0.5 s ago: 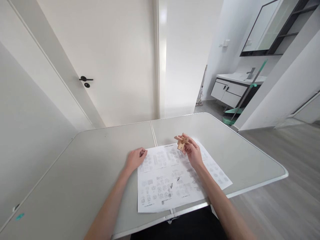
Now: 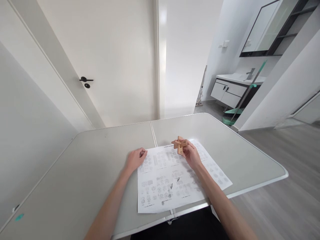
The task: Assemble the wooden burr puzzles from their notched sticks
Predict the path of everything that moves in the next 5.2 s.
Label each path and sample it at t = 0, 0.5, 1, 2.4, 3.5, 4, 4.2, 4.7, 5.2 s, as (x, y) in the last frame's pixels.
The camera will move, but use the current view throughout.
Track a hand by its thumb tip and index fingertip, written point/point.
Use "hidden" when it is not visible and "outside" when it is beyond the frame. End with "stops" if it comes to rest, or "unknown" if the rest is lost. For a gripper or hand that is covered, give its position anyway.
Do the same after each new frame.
wooden cross-shaped burr puzzle: (179, 145) (167, 156) (161, 160) (160, 158) (158, 159) (161, 155) (161, 155) (161, 156) (159, 157)
notched wooden stick: hidden hidden hidden hidden (146, 145) (148, 153) (147, 154) hidden hidden
left hand: (146, 151)/(145, 156) (165, 169)/(158, 146) (164, 170)/(162, 150) (159, 166)/(160, 149) (149, 149)/(142, 141) (152, 157)/(144, 144) (152, 160)/(145, 144) (161, 170)/(156, 145) (163, 167)/(160, 148)
right hand: (183, 148)/(179, 142) (172, 154)/(167, 153) (167, 157)/(162, 154) (167, 153)/(167, 155) stops

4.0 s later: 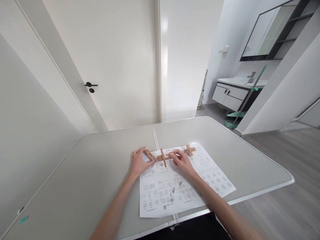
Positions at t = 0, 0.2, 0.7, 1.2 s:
left hand: (154, 160)/(147, 147) (155, 163)/(148, 147) (164, 173)/(159, 148) (165, 170)/(163, 151)

